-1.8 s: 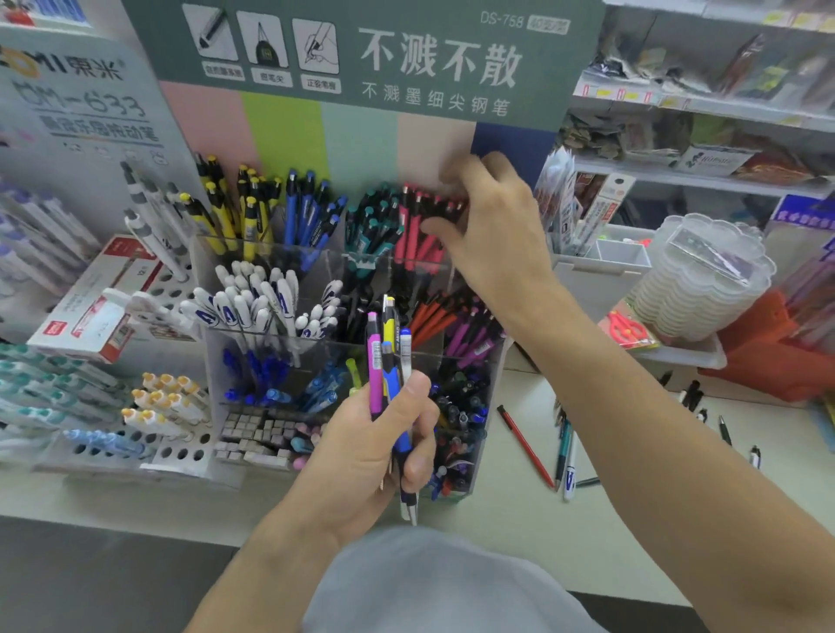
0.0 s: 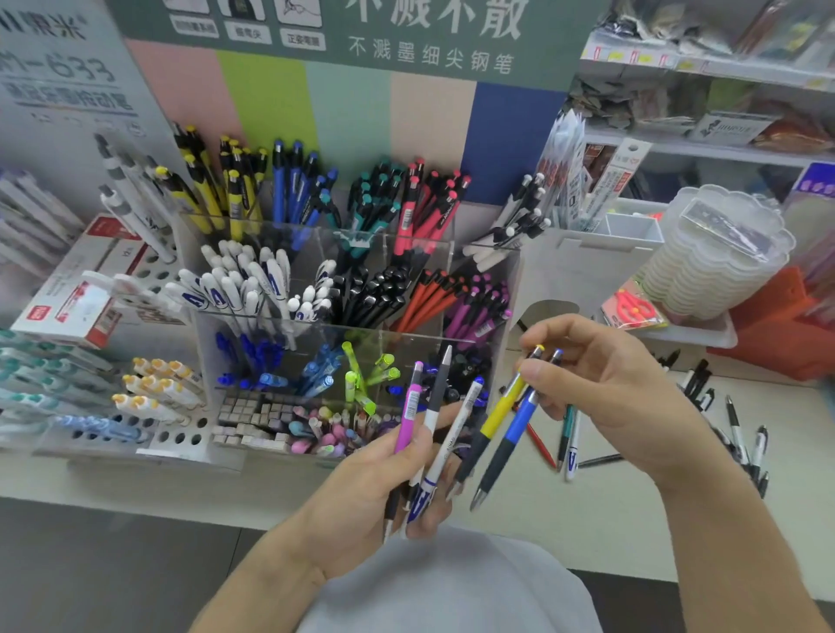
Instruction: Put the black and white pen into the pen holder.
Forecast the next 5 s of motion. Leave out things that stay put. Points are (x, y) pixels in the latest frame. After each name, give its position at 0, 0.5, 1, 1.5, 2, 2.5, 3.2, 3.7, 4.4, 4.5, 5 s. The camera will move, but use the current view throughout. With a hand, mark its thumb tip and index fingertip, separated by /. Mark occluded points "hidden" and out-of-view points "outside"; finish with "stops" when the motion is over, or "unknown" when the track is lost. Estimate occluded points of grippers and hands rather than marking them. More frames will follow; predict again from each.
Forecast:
black and white click pen: (433, 407) (415, 450) (396, 494) (352, 369) (166, 277) (159, 225) (171, 221) (375, 323) (377, 368) (375, 360) (404, 363)
blue pen with black grip: (514, 431) (462, 477) (493, 438) (409, 388) (309, 123) hidden hidden hidden hidden hidden hidden
yellow pen with black grip: (496, 418) (456, 447) (486, 418) (396, 384) (220, 277) (238, 228) hidden hidden hidden hidden hidden
purple pen with black grip: (407, 424) (442, 455) (471, 422) (383, 391) (204, 286) (204, 269) (214, 271) (539, 265) (467, 322) hidden hidden
white pen with blue tip: (444, 452) (429, 473) (415, 493) (366, 372) (181, 267) (177, 208) (185, 210) (407, 319) (422, 374) (411, 375) (451, 346)
left hand: (438, 430)/(477, 413) (459, 467)/(473, 442) (440, 524)/(450, 503) (415, 406)/(404, 384) (216, 280)/(259, 296) (201, 223)/(246, 243) (204, 233)/(269, 250) (393, 329)/(419, 361) (424, 378)/(441, 366) (414, 374)/(431, 360) (424, 380)/(443, 379)
right hand: (526, 375)/(519, 353) (458, 407)/(448, 404) (511, 376)/(497, 370) (398, 351)/(384, 331) (298, 90)/(329, 75) (219, 141)/(236, 123) (218, 112)/(209, 105) (588, 250)/(640, 243) (467, 307)/(480, 288) (475, 309)/(481, 294) (458, 329)/(450, 328)

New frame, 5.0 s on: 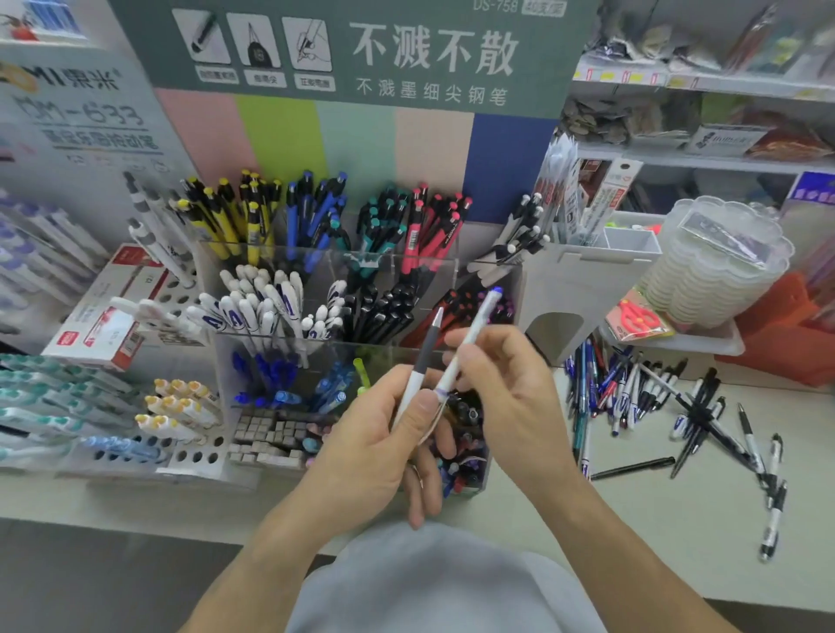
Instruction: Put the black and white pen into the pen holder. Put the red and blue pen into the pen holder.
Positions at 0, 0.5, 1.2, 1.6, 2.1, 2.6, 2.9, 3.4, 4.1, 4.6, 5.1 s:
black and white click pen: (415, 376) (198, 397) (193, 337) (267, 301) (427, 233) (523, 240) (504, 247) hidden hidden hidden hidden
white pen with blue tip: (459, 359) (338, 332) (317, 310) (313, 311) hidden hidden hidden hidden hidden hidden hidden
thin red pen: (542, 444) (542, 444) (542, 444) (542, 444) (542, 444) (542, 444) (542, 444) (542, 444) (542, 444) (527, 438) (554, 426)
thin black pen: hidden hidden hidden hidden hidden hidden hidden (538, 342) (538, 342) (537, 343) (561, 434)
left hand: (435, 392)/(452, 391) (202, 398)/(209, 404) (229, 340)/(212, 321) (277, 296)/(254, 249) (415, 264)/(405, 214) (463, 256)/(454, 225) (472, 242)/(458, 221) (567, 284)/(578, 269) (539, 429)/(518, 406) (518, 435)/(522, 428) (566, 401)/(548, 413)
right hand: (465, 342)/(458, 342) (344, 320)/(339, 306) (327, 296)/(322, 274) (318, 314)/(327, 297) (421, 251)/(429, 233) (508, 227)/(517, 218) (510, 214)/(543, 195) (634, 383)/(635, 377) (626, 439)/(629, 425) (557, 362)/(551, 361) (586, 463)/(606, 441)

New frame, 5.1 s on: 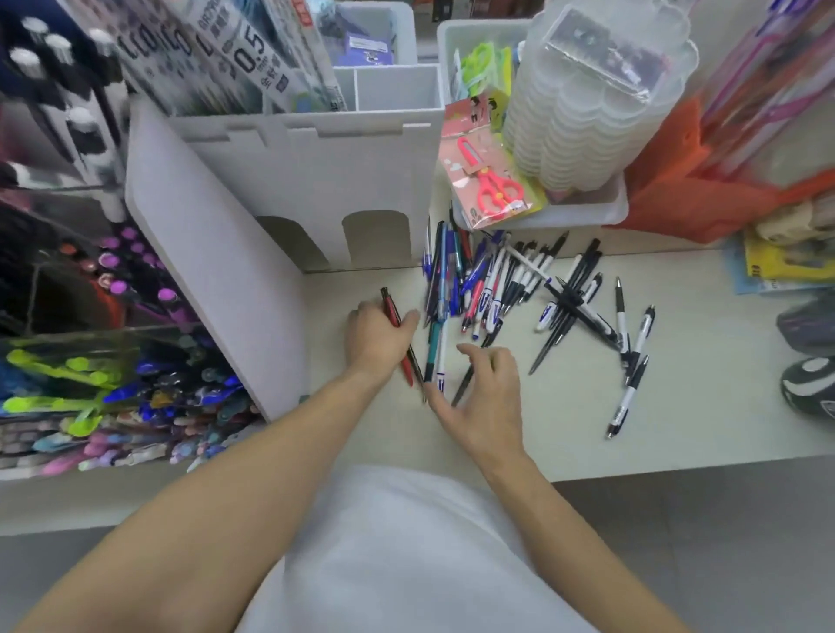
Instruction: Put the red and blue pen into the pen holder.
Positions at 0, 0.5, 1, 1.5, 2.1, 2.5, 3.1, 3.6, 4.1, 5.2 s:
thin red pen: (398, 346) (402, 311) (398, 357) (395, 407) (388, 414) hidden hidden hidden hidden hidden
thin black pen: (408, 352) (416, 331) hidden hidden hidden hidden hidden hidden hidden hidden
bunch of assorted pens: (463, 281) (463, 281) (456, 290) (434, 327) (416, 337) (455, 319) (466, 360) (441, 383) (437, 388) (447, 410)
teal pen with black grip: hidden hidden hidden hidden (452, 281) (533, 266) (503, 251) (484, 286) (366, 407) hidden
left hand: (417, 311)/(399, 328) (408, 288)/(405, 288) (454, 285)/(445, 295) (455, 335)/(439, 343) (426, 355)/(420, 352) (474, 346)/(475, 338) (499, 389)/(487, 377) (469, 405)/(462, 411) (473, 397)/(469, 397) (482, 388)/(483, 385)
right hand: (428, 385)/(457, 353) (481, 295)/(534, 280) (475, 304)/(475, 293) (444, 362)/(433, 368) (442, 370)/(435, 363) (459, 305)/(488, 269) (513, 260)/(486, 267) (485, 318)/(472, 315) (462, 350)/(462, 392) (489, 370)/(487, 350)

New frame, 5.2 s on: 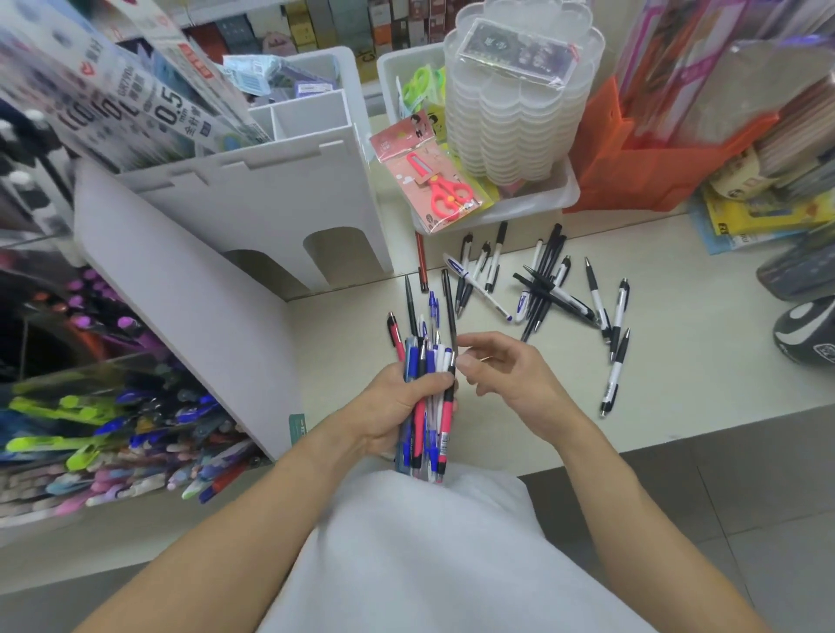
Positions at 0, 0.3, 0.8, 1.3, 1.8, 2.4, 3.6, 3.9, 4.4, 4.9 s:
bunch of assorted pens: (424, 405) (392, 432) (359, 469) (317, 499) (285, 521) (271, 531) (110, 547) (74, 582) (68, 610) outside
pair of white pens: hidden (406, 453) (403, 476) (359, 503) (340, 519) (324, 532) (193, 478) (156, 560) (179, 562) outside
left hand: (454, 379)/(457, 376) (420, 402)/(436, 385) (391, 437)/(414, 426) (350, 465)/(380, 456) (317, 481)/(364, 485) (294, 502)/(345, 486) (140, 488)/(181, 471) (156, 554)/(141, 552) (119, 578)/(131, 564) outside
right hand: (457, 360)/(456, 342) (420, 382)/(420, 366) (395, 405)/(390, 384) (350, 448)/(348, 436) (349, 456)/(335, 455) (306, 482)/(315, 468) (199, 530)/(213, 521) (59, 561)/(126, 469) (138, 510)/(143, 507) outside

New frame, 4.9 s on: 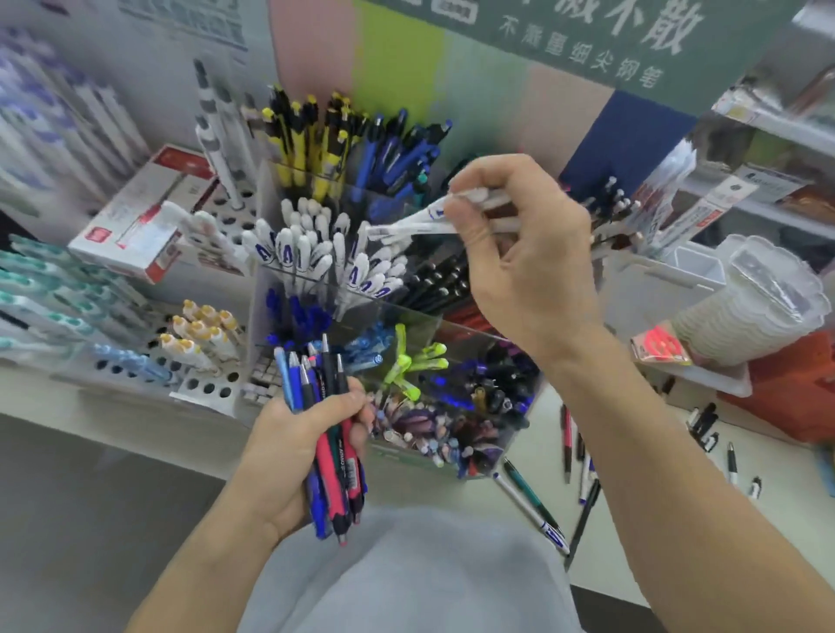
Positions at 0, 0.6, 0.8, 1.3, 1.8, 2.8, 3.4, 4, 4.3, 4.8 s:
bunch of assorted pens: (326, 437) (316, 436) (326, 443) (361, 463) (415, 501) (435, 506) (458, 525) (471, 513) (461, 509) (437, 476)
pair of white pens: (441, 219) (377, 247) (378, 249) (380, 254) (380, 254) hidden hidden hidden hidden hidden
bunch of pink-red pens: hidden hidden hidden (372, 480) (469, 505) (515, 482) (457, 533) (530, 514) (527, 482) (493, 457)
left hand: (369, 400)/(364, 388) (361, 394)/(361, 384) (372, 396)/(371, 387) (393, 425)/(414, 418) (452, 483)/(486, 471) (447, 405)/(481, 442) (447, 408)/(485, 446) (543, 504)/(513, 496) (519, 498)/(506, 490) (492, 422)/(474, 426)
right hand: (457, 204)/(458, 193) (356, 248)/(380, 211) (338, 284)/(348, 232) (379, 310)/(376, 290) (472, 427)/(480, 423) (541, 430)/(538, 437) (463, 459)/(460, 446) (538, 444)/(531, 437) (556, 431)/(545, 413) (517, 515)/(521, 502)

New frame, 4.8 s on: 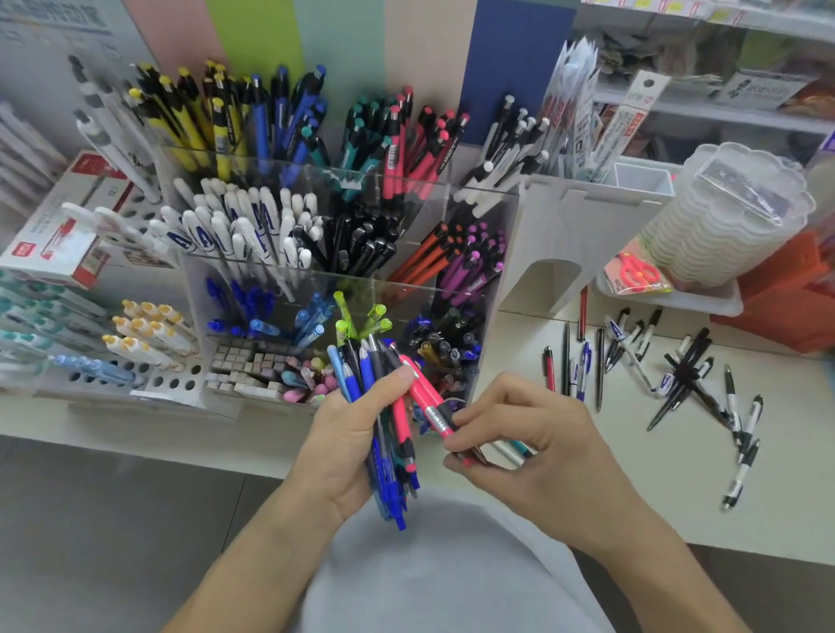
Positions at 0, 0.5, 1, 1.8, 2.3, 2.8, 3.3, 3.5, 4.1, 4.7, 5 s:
bunch of assorted pens: (378, 431) (381, 430) (408, 443) (349, 370) (346, 364) (358, 360) (381, 385) (368, 377) (375, 404) (380, 417) (384, 409)
bunch of pink-red pens: (428, 405) (423, 450) (455, 439) (425, 305) (441, 144) (406, 161) stops
pair of clear blue pens: hidden hidden hidden hidden hidden hidden (394, 417) (391, 400) (405, 374) (422, 375) (435, 372)
left hand: (422, 370)/(418, 379) (420, 391)/(411, 416) (450, 405)/(444, 421) (387, 321)/(391, 339) (380, 318)/(388, 333) (396, 310)/(394, 329) (402, 305)/(419, 335) (370, 303)/(387, 351) (404, 365)/(414, 350) (402, 398)/(415, 367) (406, 389)/(415, 356)
right hand: (452, 456)/(447, 442) (550, 368)/(561, 337) (443, 367)/(435, 365) (460, 314)/(440, 311) (454, 122)/(434, 119) (395, 148)/(394, 79) (386, 321)/(399, 311) (376, 435)/(403, 393) (409, 398)/(407, 384) (399, 412)/(415, 410) (408, 404)/(428, 420)

